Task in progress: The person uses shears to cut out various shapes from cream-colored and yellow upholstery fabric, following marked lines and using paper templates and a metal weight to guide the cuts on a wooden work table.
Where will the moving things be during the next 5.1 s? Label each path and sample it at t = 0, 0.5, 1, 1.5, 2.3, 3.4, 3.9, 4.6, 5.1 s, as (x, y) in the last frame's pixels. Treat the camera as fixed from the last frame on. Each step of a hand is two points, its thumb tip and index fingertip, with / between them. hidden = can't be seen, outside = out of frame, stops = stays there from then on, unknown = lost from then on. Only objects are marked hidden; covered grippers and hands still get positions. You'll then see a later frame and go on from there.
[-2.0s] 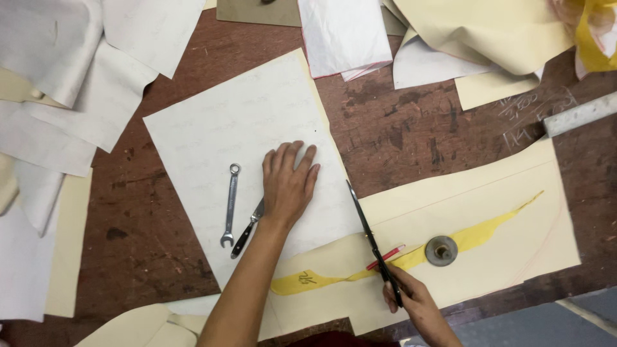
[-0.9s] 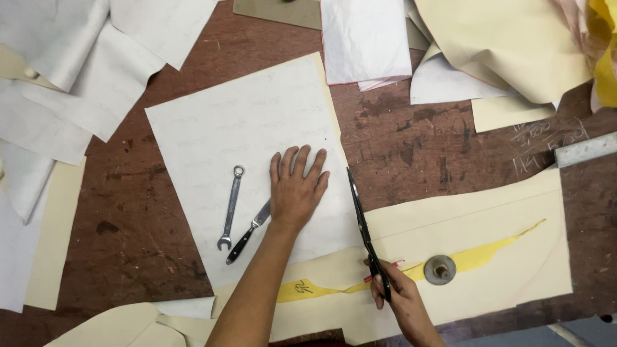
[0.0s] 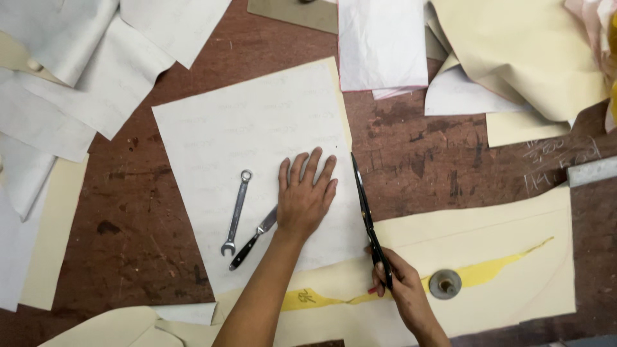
black-handled shears: (368, 222) (367, 212) (366, 214) (361, 200) (348, 168) (338, 130) (334, 115) (333, 111) (401, 155)
left hand: (336, 182)/(332, 158) (335, 180)/(330, 156) (323, 121)/(316, 99) (323, 119)/(317, 91) (324, 117)/(317, 91) (323, 112)/(315, 87) stops
right hand: (377, 260)/(365, 251) (377, 254)/(367, 244) (377, 258)/(368, 246) (373, 244)/(365, 235) (362, 213)/(354, 206) (354, 176)/(347, 173) (349, 157)/(341, 155) (347, 151)/(339, 147) (411, 202)/(418, 182)

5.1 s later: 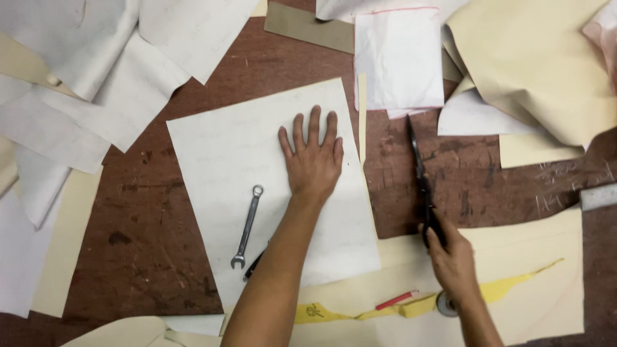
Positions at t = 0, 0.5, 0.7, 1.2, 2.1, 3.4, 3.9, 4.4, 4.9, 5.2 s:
black-handled shears: (423, 183) (420, 240) stops
silver wrench: (248, 227) (239, 228) (233, 236) (208, 233) (36, 283) stops
black-handled knife: (259, 256) (259, 256) (259, 256) (259, 256) (203, 259) outside stops
red pencil: (395, 301) (395, 301) (379, 308) (378, 303) outside (353, 162) (398, 303) (375, 292) (358, 287) (358, 287)
white-backed square fabric piece: (273, 191) (273, 191) (273, 191) (273, 191) (273, 191) (273, 227) (282, 212) (252, 206) (230, 210) (184, 217)
cream square fabric piece: hidden hidden hidden hidden hidden (225, 201) (267, 304) stops
left hand: (340, 140)/(331, 115) (243, 227)/(228, 208) (241, 254)/(223, 238) (204, 231)/(202, 224) (226, 240)/(226, 228) (261, 311)/(246, 291) (364, 305)/(345, 274) (210, 242)/(218, 238) (170, 261)/(161, 240) (123, 276)/(118, 258)
right hand: (428, 228)/(434, 208) (433, 275)/(434, 248) (399, 310)/(390, 292) (381, 321)/(381, 296) outside (351, 174)/(348, 151) (386, 293)/(393, 282) (361, 286)/(368, 270) (349, 286)/(362, 257) (349, 286)/(361, 257)

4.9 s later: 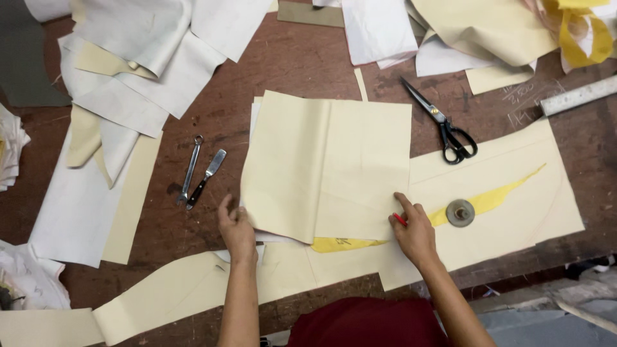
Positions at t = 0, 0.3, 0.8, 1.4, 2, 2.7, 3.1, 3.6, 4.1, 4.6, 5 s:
red pencil: (400, 220) (400, 220) (401, 220) (398, 215) (364, 224) (364, 141) (416, 236) (414, 203) (341, 220) (334, 207) (311, 203)
white-backed square fabric piece: (284, 169) (248, 177) (236, 176) (295, 186) (289, 208) (324, 140) (336, 138) (285, 125) (281, 123) (272, 110) (269, 109)
cream square fabric piece: (357, 169) (357, 169) (357, 169) (357, 169) (357, 139) (332, 152) stops
left hand: (241, 209)/(231, 196) (204, 224)/(198, 211) (188, 226)/(189, 212) (358, 224)/(364, 210) (288, 160)/(284, 139) (306, 224)/(307, 227) (377, 208)/(353, 187) (250, 162)/(251, 160) (274, 178)/(282, 159) (293, 174)/(296, 153) (290, 172)/(295, 152)
right hand: (393, 218)/(399, 193) (392, 218)/(398, 193) (393, 218)/(400, 194) (388, 212)/(390, 192) (359, 223)/(367, 221) (355, 141)/(359, 124) (398, 233)/(421, 215) (403, 196)/(411, 191) (342, 226)/(340, 214) (321, 210)/(320, 209) (313, 211)/(313, 196)

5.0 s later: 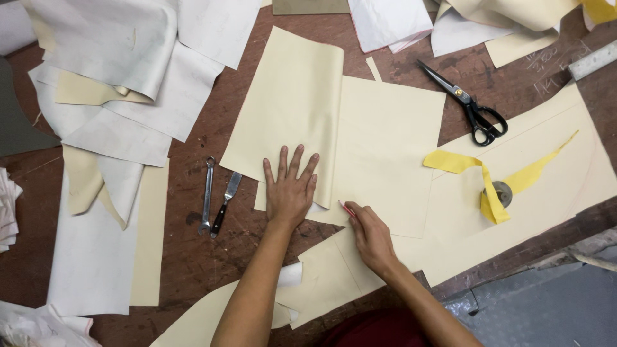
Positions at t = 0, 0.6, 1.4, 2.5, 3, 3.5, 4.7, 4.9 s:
red pencil: (347, 209) (350, 204) (400, 221) (388, 181) (369, 186) (367, 161) outside outside
white-backed square fabric piece: (287, 116) (285, 115) (270, 115) (298, 174) (321, 173) (330, 145) (578, 114) outside
cream square fabric piece: (376, 154) (376, 154) (376, 154) (376, 154) (337, 94) (337, 224) (538, 213) (584, 125)
left hand: (316, 178)/(317, 155) (313, 178)/(313, 155) (232, 146)/(213, 135) (249, 184)/(206, 171) (299, 193)/(283, 177) (316, 174)/(293, 159) (594, 126)/(571, 86) outside/(606, 20)
right hand: (351, 217)/(348, 201) (361, 221)/(351, 201) (403, 231)/(396, 211) (378, 185)/(385, 175) (364, 198)/(378, 184) (353, 171)/(355, 158) (610, 120)/(570, 109) outside

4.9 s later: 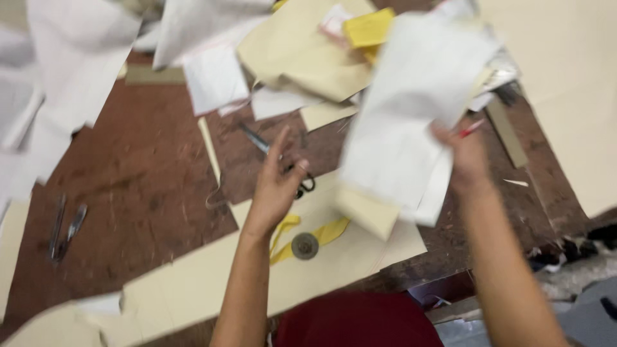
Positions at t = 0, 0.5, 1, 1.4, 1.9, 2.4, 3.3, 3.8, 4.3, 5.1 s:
red pencil: (470, 129) (375, 182) (306, 220) (294, 252) (317, 207) (337, 244) (360, 239) (355, 237) (354, 226) (347, 195)
white-backed square fabric piece: (415, 120) (441, 98) stops
cream square fabric piece: (368, 210) (412, 148) stops
narrow yellow template strip: (284, 246) (284, 246) (284, 246) (269, 251) (261, 254) (270, 255) (282, 242) (281, 231) (277, 242) (280, 221)
round metal weight: (305, 246) (305, 246) (305, 246) (293, 242) (314, 189) (318, 182) stops
left hand: (304, 172)/(287, 136) (222, 280)/(210, 269) (244, 246)/(225, 241) (236, 248)/(230, 238) (208, 267)/(204, 256) (217, 280)/(209, 274) (209, 265)/(202, 247) (232, 251)/(213, 242) (207, 274)/(196, 262) (248, 248)/(226, 245)
right hand: (429, 132)/(431, 107) (445, 102)/(453, 89) (302, 222)/(294, 208) (294, 250)/(280, 240) (313, 209)/(303, 191) (332, 243)/(322, 230) (355, 234)/(338, 222) (356, 231)/(334, 221) (345, 222)/(340, 218) (333, 203)/(329, 197)

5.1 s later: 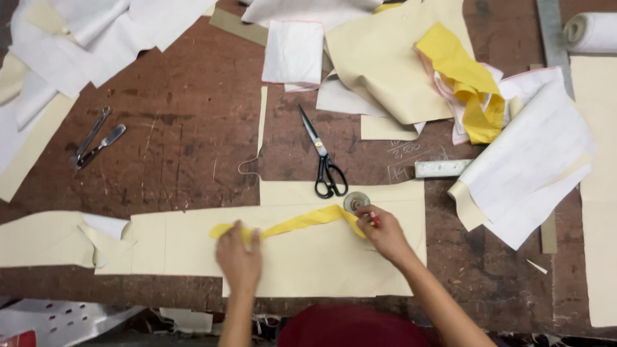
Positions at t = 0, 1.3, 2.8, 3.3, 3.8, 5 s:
red pencil: (374, 221) (448, 111) (593, 79) (328, 262) (361, 217) (393, 213)
narrow yellow template strip: (301, 221) (297, 110) stops
wide yellow template: (468, 85) (443, 57) (386, 84) stops
curved white red-edged template: hidden hidden (565, 30) (289, 200) (287, 225) (293, 228)
left hand: (261, 233)/(243, 223) (272, 189)/(265, 178) (288, 195)/(282, 183) (296, 199)/(263, 170) (269, 245)/(255, 243) (277, 233)/(251, 216)
right hand: (357, 223)/(355, 216) (440, 110)/(449, 95) (571, 71)/(578, 60) (335, 251)/(324, 242) (366, 218)/(345, 200) (373, 218)/(377, 213)

